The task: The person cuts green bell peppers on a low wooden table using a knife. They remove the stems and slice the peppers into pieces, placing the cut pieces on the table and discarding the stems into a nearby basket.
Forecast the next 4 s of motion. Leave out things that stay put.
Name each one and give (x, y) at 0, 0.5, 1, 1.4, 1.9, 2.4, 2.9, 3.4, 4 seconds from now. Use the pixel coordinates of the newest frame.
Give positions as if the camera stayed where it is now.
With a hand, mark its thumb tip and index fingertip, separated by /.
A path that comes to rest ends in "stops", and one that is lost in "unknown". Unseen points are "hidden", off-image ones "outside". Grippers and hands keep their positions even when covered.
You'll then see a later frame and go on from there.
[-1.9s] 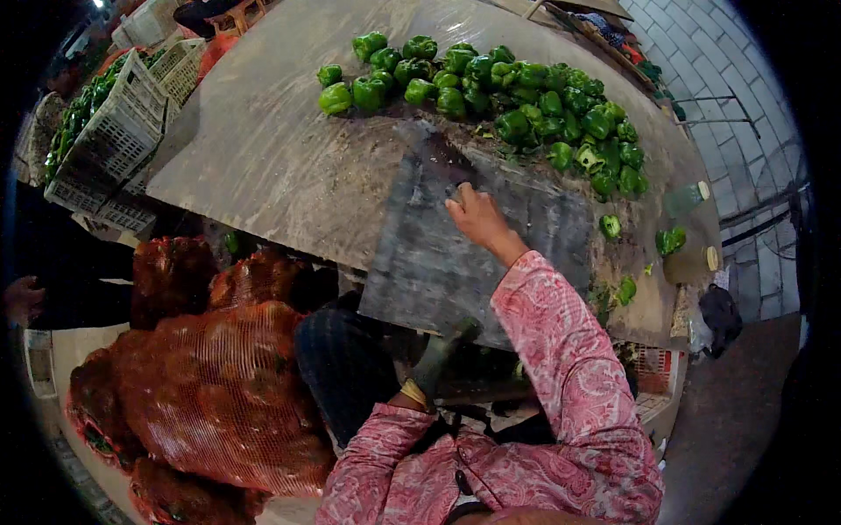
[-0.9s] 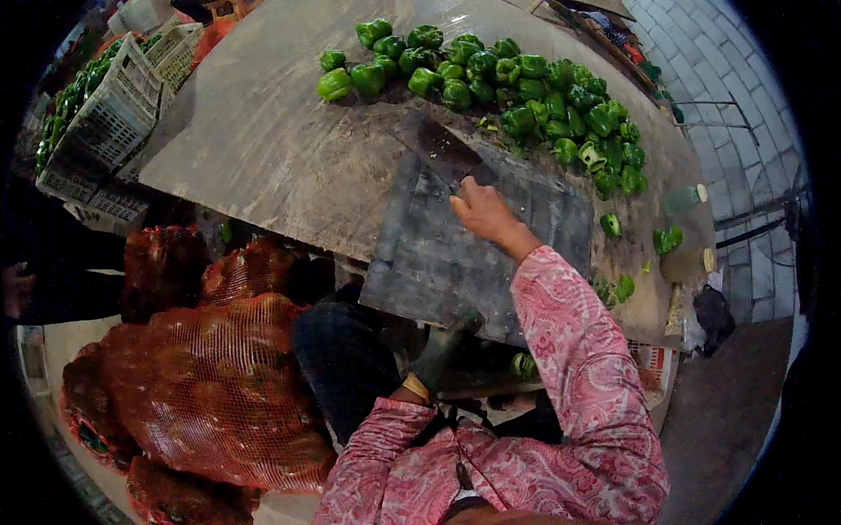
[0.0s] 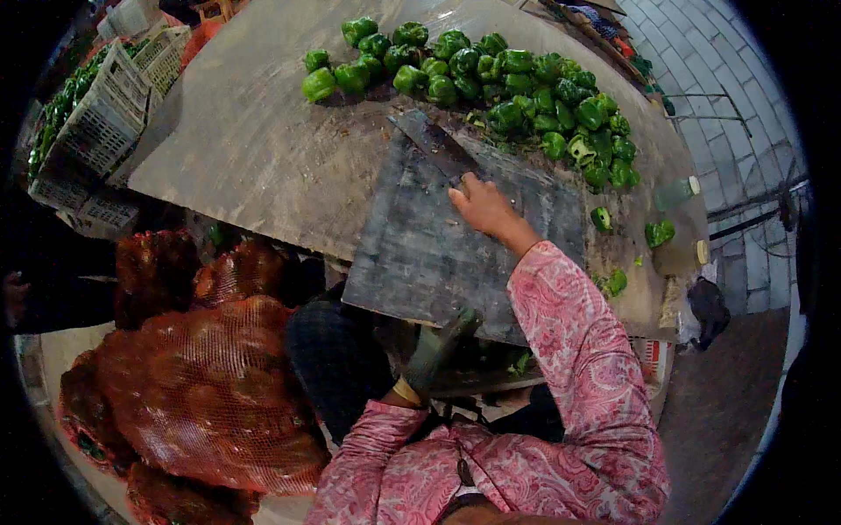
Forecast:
cleaver knife: (440, 147) (449, 147) (521, 61) (468, 96) (473, 66) (438, 144) (482, 164) (589, 187) (605, 218)
dark gray cutting board: (460, 234) (462, 235) (457, 215) (450, 221) (448, 232) (454, 236) (454, 232) (565, 204) (563, 197)
left hand: (471, 337)/(472, 312) (465, 337)/(467, 314) (460, 327)/(465, 305) (455, 333)/(452, 308) (461, 337)/(464, 313) (456, 329)/(463, 307) (471, 332)/(480, 306) (568, 376)/(557, 319) (561, 355)/(551, 318)
right hand: (459, 181)/(472, 179) (452, 195)/(466, 192) (497, 145)/(505, 148) (464, 168)/(475, 166) (471, 152)/(482, 151) (456, 177)/(470, 177) (492, 190)/(492, 204) (612, 263)/(597, 255) (626, 283)/(607, 283)

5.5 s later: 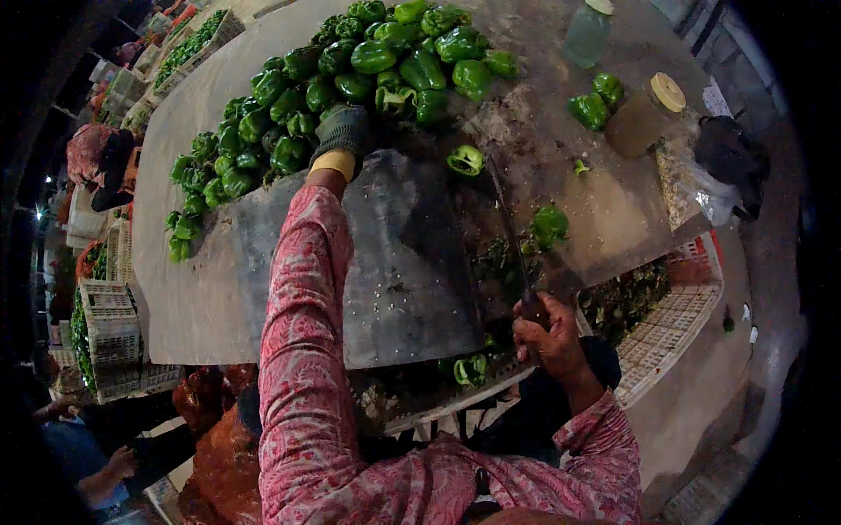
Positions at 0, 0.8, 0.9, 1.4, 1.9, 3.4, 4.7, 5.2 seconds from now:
cleaver knife: (510, 230) (387, 315) (371, 311) (351, 300) (337, 288) (398, 249) (361, 306) (322, 293)
small green bell pepper: hidden (344, 293) (344, 293) (341, 280) (342, 273) hidden (398, 280) (398, 280)
large green bell pepper: hidden hidden hidden hidden hidden hidden (305, 292) (301, 271)
left hand: (362, 131)/(354, 122) (353, 295)/(341, 271) (355, 294)/(345, 271) (356, 286)/(348, 269) (353, 286)/(346, 271) (383, 273)/(380, 251) (317, 293)/(308, 275) (323, 275)/(319, 263)
right hand: (517, 323)/(517, 314) (445, 380)/(436, 371) (432, 378)/(425, 372) (397, 360)/(416, 361) (374, 353)/(394, 352) (421, 296)/(426, 301) (408, 372)/(414, 365) (365, 345)/(385, 352)

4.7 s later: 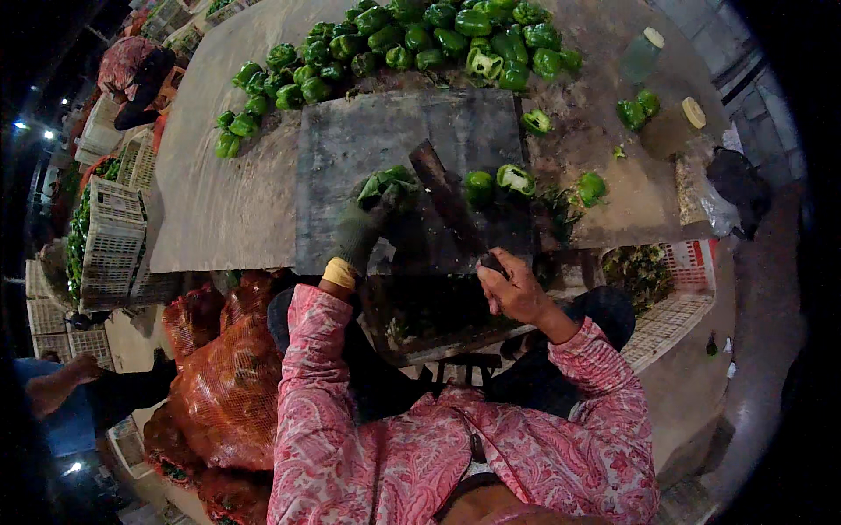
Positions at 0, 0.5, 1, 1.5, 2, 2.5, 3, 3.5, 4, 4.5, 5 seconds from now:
cleaver knife: (449, 203) (417, 181) (405, 158) (503, 153) (497, 174) (432, 196) (393, 205) (406, 195) (549, 160) (553, 168) (553, 168)
large green bell pepper: (390, 186) (382, 172) (397, 173) (424, 179) stops
light green bell pepper: (315, 89) (315, 89) (315, 89) (315, 89) (286, 98) (373, 192) (377, 199) (349, 200) (433, 264) (443, 293) (437, 319)
left hand: (394, 195)/(383, 181) (398, 184)/(390, 177) (402, 193)/(387, 175) (370, 107)/(353, 97) (331, 85)/(311, 80) (376, 220)/(359, 180) (376, 226)/(367, 191) (354, 216)/(352, 193) (425, 292)/(437, 268) (446, 307)/(447, 283) (438, 315)/(453, 300)
right hand: (482, 270)/(481, 271) (455, 233)/(464, 249) (425, 210)/(436, 224) (509, 230)/(510, 234) (513, 248)/(510, 245) (470, 272)/(467, 268) (429, 256)/(442, 268) (429, 251)/(434, 257) (533, 217)/(545, 199) (446, 299)/(450, 271) (469, 292)/(452, 281)

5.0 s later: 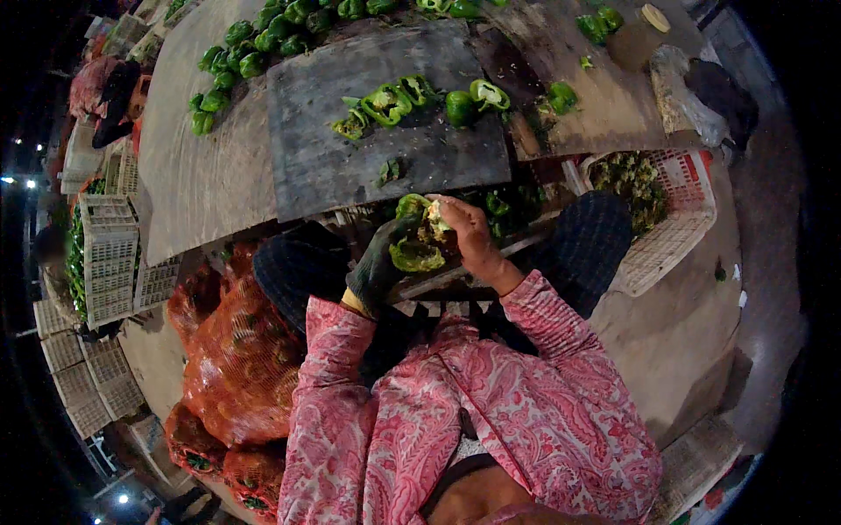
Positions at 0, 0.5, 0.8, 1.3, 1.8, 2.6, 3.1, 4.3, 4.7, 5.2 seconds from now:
small green bell pepper: (459, 108) (459, 108) (446, 104) (424, 194) hidden hidden hidden hidden hidden hidden
green pepper half with white core: (489, 94) (489, 94) (489, 94) (478, 92) (470, 89) (440, 247) (453, 241) hidden hidden hidden
large green bell pepper: (385, 104) (385, 104) (385, 104) (385, 104) (385, 104) (385, 104) (385, 104) (420, 149) (452, 175) (445, 177)
left hand: (418, 232)/(432, 216) (450, 187)/(435, 152) (468, 114)/(454, 101) (424, 210)/(424, 185) (422, 193)/(416, 168) (440, 257)/(446, 242) (452, 244)/(459, 229) (418, 162)/(411, 119) (444, 184)/(438, 141) (446, 183)/(452, 176)
right hand: (446, 205)/(429, 200) (661, 182)/(638, 162) (566, 148)/(557, 136) (483, 111)/(473, 94) (473, 104)/(475, 86) (445, 250)/(441, 241) (481, 217)/(477, 219) (438, 178)/(435, 162) (445, 197)/(453, 150) (458, 215)/(461, 171)

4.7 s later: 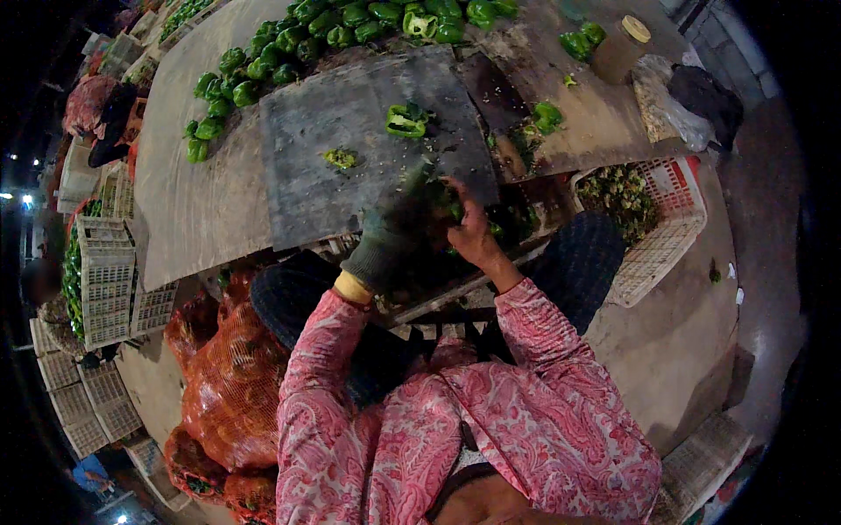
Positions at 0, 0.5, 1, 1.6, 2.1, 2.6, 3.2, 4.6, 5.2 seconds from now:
large green bell pepper: (440, 201) (434, 203) (437, 216) (429, 224) (439, 236) (446, 240) hidden hidden hidden
hollow green pepper half: (407, 121) (407, 121) (407, 121) (407, 121) (407, 121) (407, 121) (407, 121) (448, 196) hidden
left hand: (433, 209)/(426, 168) (436, 209)/(441, 201) (436, 229)/(444, 217) (454, 259)/(449, 229) (431, 247)/(438, 244) (440, 266)/(445, 254) (364, 159)/(341, 132) (387, 156)/(392, 148) (589, 166)/(584, 133)
right hand: (435, 222)/(441, 175) (449, 239)/(449, 196) (452, 254)/(451, 203) (455, 259)/(449, 214) (455, 261)/(445, 228) (452, 253)/(454, 216) (677, 204)/(656, 185) (467, 181)/(463, 176) (673, 206)/(673, 194)

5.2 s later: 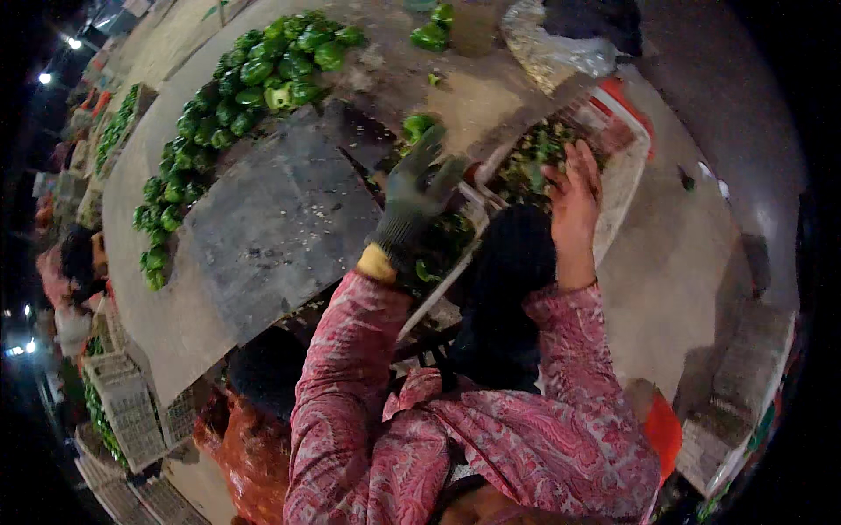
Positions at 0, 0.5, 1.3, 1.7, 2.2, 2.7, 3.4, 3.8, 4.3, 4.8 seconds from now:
cleaver knife: (364, 140) (364, 140) (352, 131) (372, 115) (365, 123) (347, 179) (307, 184) (299, 180) (288, 170) (319, 158)
dark gray cutting board: (280, 226) (280, 226) (301, 232) (314, 203) stops
dark green bell pepper: (305, 91) (305, 91) (305, 91) (305, 91) (296, 135) (309, 191) (311, 192) (309, 184) stops
left hand: (458, 167)/(443, 134) (283, 172)/(269, 158) (241, 282)/(230, 280) (307, 100)/(291, 85) (305, 137)/(293, 124) (312, 207)/(292, 187) (316, 195)/(304, 184) (313, 187)/(299, 178) (304, 183)/(297, 177) (315, 188)/(304, 171)
right hand: (577, 158)/(576, 143) (382, 193)/(374, 157) (383, 188)/(373, 149) (395, 172)/(391, 135) (394, 179)/(389, 151) (386, 210)/(376, 189) (355, 218)/(339, 187) (345, 216)/(327, 182) (322, 193)/(313, 169) (348, 190)/(347, 172)

